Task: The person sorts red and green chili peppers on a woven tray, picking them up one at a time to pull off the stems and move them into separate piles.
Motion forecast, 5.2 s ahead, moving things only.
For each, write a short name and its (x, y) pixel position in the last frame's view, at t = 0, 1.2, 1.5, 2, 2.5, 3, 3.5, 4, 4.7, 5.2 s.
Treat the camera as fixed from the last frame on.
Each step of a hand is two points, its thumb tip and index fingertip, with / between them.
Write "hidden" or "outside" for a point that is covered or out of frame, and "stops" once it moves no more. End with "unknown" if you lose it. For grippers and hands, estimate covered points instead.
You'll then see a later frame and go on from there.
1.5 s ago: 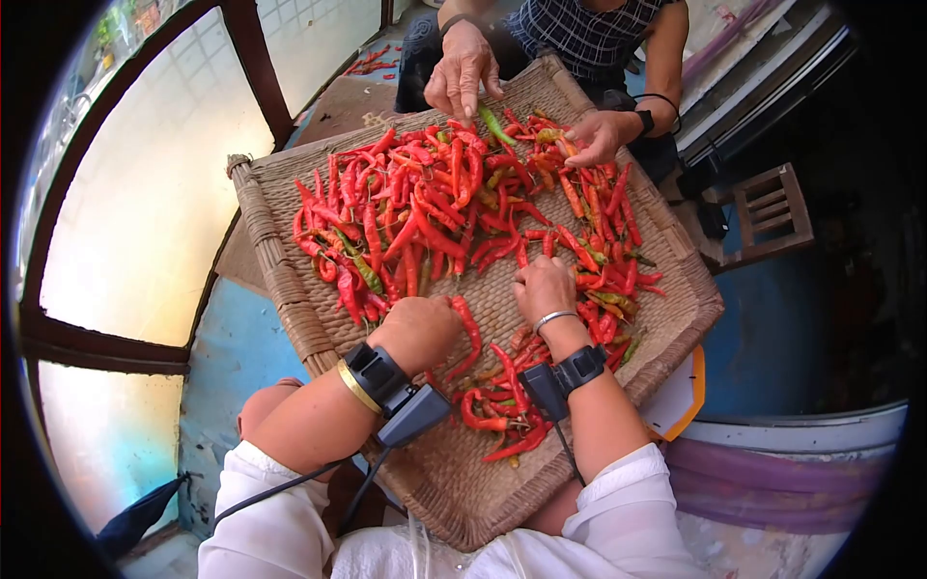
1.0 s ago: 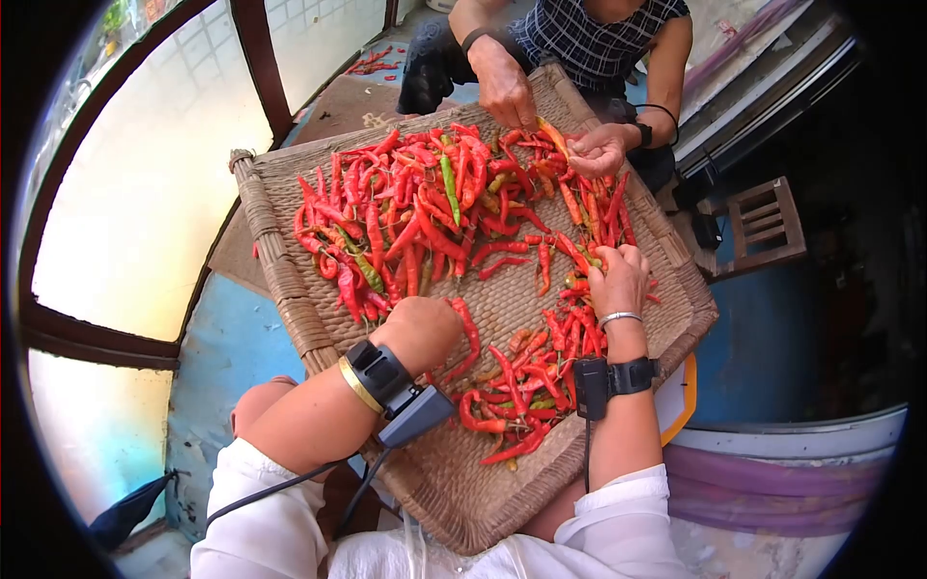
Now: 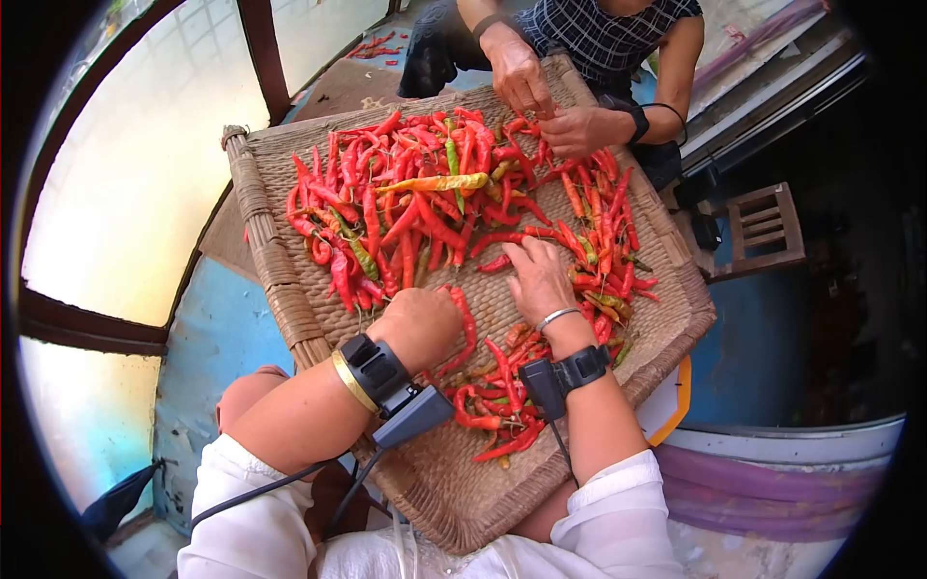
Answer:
bent red chili: (494, 239) (494, 239) (494, 239) (480, 255) hidden hidden hidden hidden hidden hidden
left hand: (440, 335)/(436, 328) (448, 324)/(442, 320) (445, 324)/(440, 320) (444, 326)/(440, 322) (449, 327)/(444, 324) (450, 327)/(443, 322) (442, 319)/(435, 318) (444, 313)/(427, 307) (512, 293)/(508, 287) (415, 323)/(422, 322)
right hand: (515, 274)/(512, 251) (533, 272)/(530, 272) (539, 300)/(534, 300) (509, 257)/(502, 243) (572, 257)/(573, 255) (538, 250)/(534, 246) (472, 315)/(487, 310) (547, 317)/(559, 301) (461, 411)/(460, 410) (471, 399)/(470, 401)

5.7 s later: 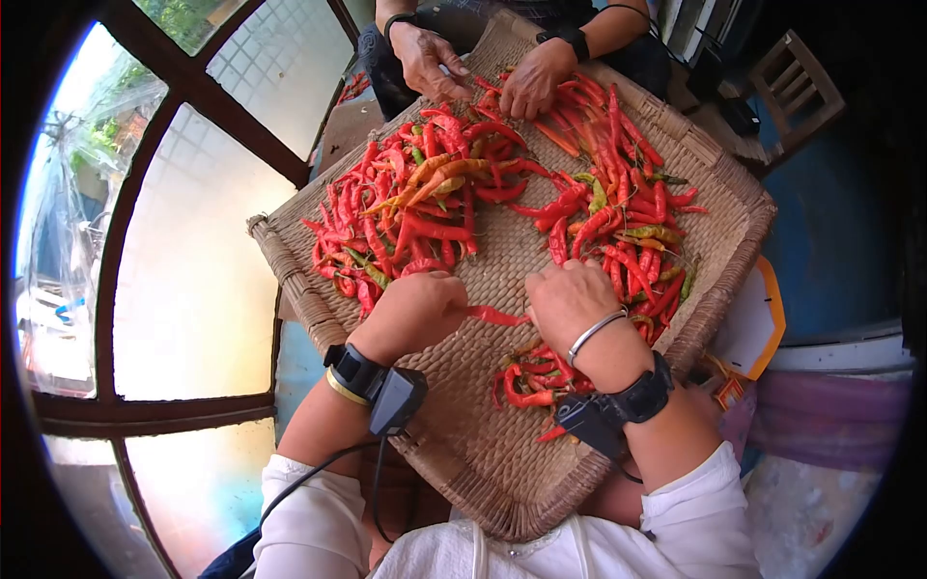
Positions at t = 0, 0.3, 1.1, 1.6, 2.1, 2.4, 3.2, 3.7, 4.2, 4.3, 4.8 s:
long curved red chili: (495, 316) (461, 233) (465, 223) (473, 216) (473, 216) (473, 216) hidden hidden hidden hidden hidden
long wrinkled yellow chili: hidden hidden hidden hidden hidden hidden hidden (497, 331) (453, 340) stops
left hand: (458, 309)/(456, 307) (467, 275)/(479, 263) (464, 252)/(466, 238) (468, 302)/(467, 272) (502, 318)/(509, 305) (467, 252)/(467, 234) (457, 237)/(445, 211) (495, 331)/(477, 302) (480, 330)/(483, 324) (483, 330)/(488, 322) (474, 327)/(470, 319)
right hand: (538, 310)/(542, 303) (503, 294)/(506, 281) (608, 216)/(620, 201) (566, 244)/(573, 231) (520, 308)/(517, 289) (586, 232)/(598, 212) (534, 288)/(544, 272) (539, 298)/(534, 291) (485, 281)/(483, 280) (485, 277)/(487, 284) (524, 291)/(516, 262)

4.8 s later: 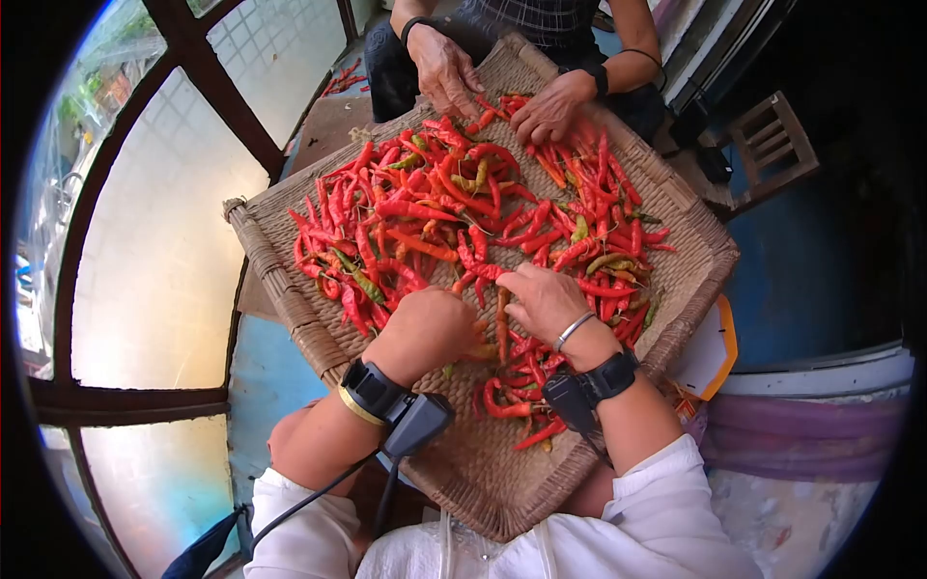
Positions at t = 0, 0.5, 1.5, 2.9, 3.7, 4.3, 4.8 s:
left hand: (463, 340)/(459, 331) (471, 303)/(483, 274) (476, 323)/(461, 309) (469, 324)/(471, 323) (468, 341)/(468, 341) (484, 331)/(489, 316) (466, 287)/(470, 266)
right hand: (512, 309)/(507, 281) (498, 294)/(504, 289) (517, 313)/(505, 303) (505, 287)/(514, 281) (544, 301)/(543, 293) (498, 285)/(511, 260) (548, 240)/(550, 226)

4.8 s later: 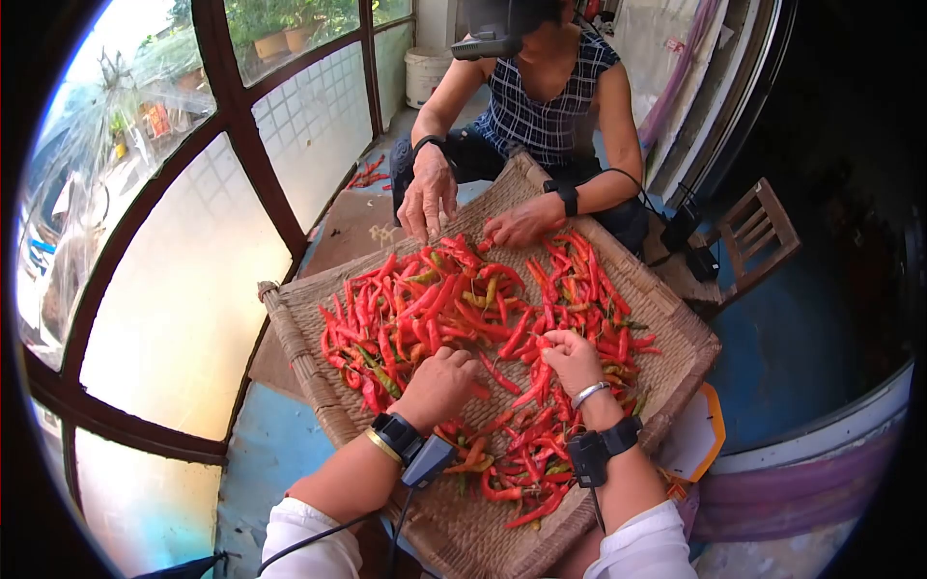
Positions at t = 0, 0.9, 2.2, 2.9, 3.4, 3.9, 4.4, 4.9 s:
slender orange-red chili: hidden (491, 409) (504, 387) (546, 337) (546, 337) (546, 337) (546, 337) hidden
left hand: (470, 388)/(475, 371) (470, 413)/(463, 410) (478, 401)/(478, 389) (453, 422)/(453, 409) (456, 417)/(453, 412) (458, 404)/(455, 402) (499, 380)/(511, 348) (476, 440)/(463, 433)
right hand: (542, 351)/(545, 338) (506, 389)/(502, 377) (520, 387)/(514, 376) (519, 366)/(506, 346) (516, 370)/(509, 367) (515, 386)/(514, 381) (522, 386)/(528, 384) (507, 429)/(509, 420)

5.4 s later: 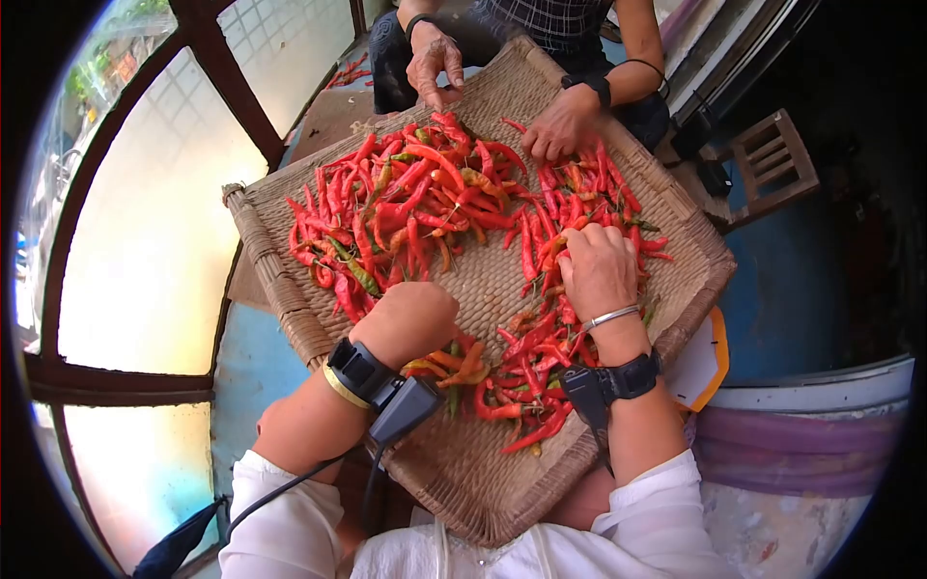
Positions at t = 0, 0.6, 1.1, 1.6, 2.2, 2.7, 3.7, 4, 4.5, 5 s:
smooth green chili: (453, 401) (453, 401) (453, 401) (453, 401) (453, 401) (453, 401) (453, 401) (453, 401) (453, 401) (544, 236)
long wrinkled yellow chili: (461, 378) (461, 378) (461, 378) (461, 378) (461, 378) (461, 378) (518, 280) (527, 262) (554, 258) (554, 258)
bright orange chili: hidden hidden (467, 350) (467, 350) (450, 352) (556, 242) (574, 240) stops
left hand: (444, 329)/(437, 322) (448, 334)/(455, 330) (462, 302)/(456, 296) (468, 297)/(471, 282) (439, 317)/(438, 316) (468, 251)/(459, 255) (449, 353)/(441, 337) (447, 332)/(442, 320) (444, 344)/(432, 333) (450, 345)/(442, 334)
right hand: (561, 256)/(569, 252) (495, 339)/(492, 329) (508, 299)/(515, 275) (558, 276)/(566, 260) (466, 369)/(467, 351) (565, 265)/(568, 241) (479, 361)/(482, 350) (549, 288)/(552, 275) (473, 342)/(471, 343) (563, 257)/(576, 242)

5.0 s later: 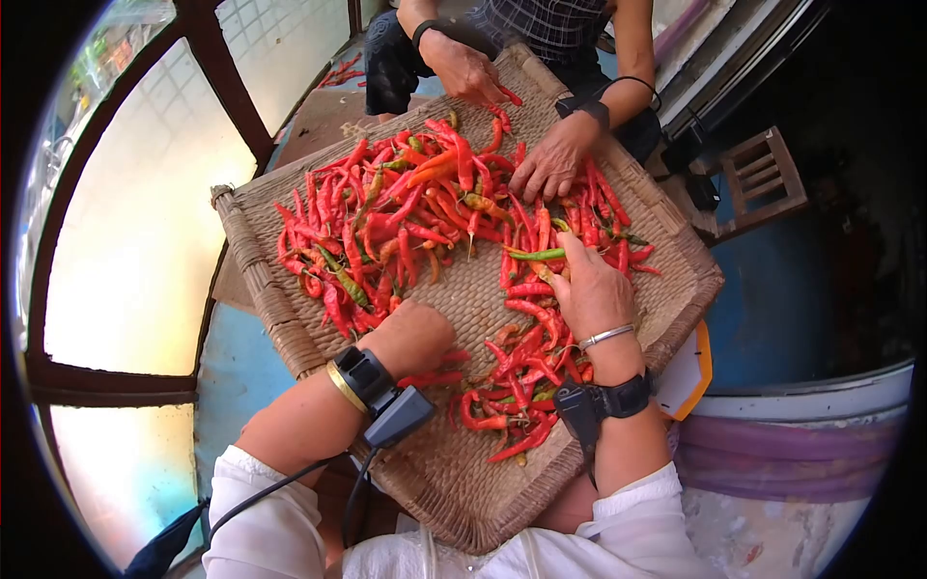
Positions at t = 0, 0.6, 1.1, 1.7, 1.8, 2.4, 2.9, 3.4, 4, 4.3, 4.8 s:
smooth green chili: (537, 255) (524, 237) stops
tapered red chili: (432, 379) (432, 379) (432, 379) (432, 379) (432, 379) (485, 351) (507, 322) hidden hidden hidden hidden
left hand: (439, 356)/(431, 345) (441, 356)/(432, 345) (425, 366)/(419, 363) (435, 370)/(436, 360) (432, 370)/(432, 360) (460, 357)/(445, 343) (477, 320)/(465, 323) (493, 373)/(496, 345) (435, 311)/(448, 298) (438, 339)/(447, 327) (439, 324)/(439, 314)
right hand: (553, 274)/(567, 259) (564, 258)/(573, 235) (451, 327)/(451, 326) (453, 322)/(454, 321) (455, 323)/(455, 319) (541, 265)/(552, 244) (475, 323)/(472, 304) (610, 228)/(618, 215) (519, 315)/(524, 298) (516, 367)/(522, 350) (485, 410)/(490, 397)

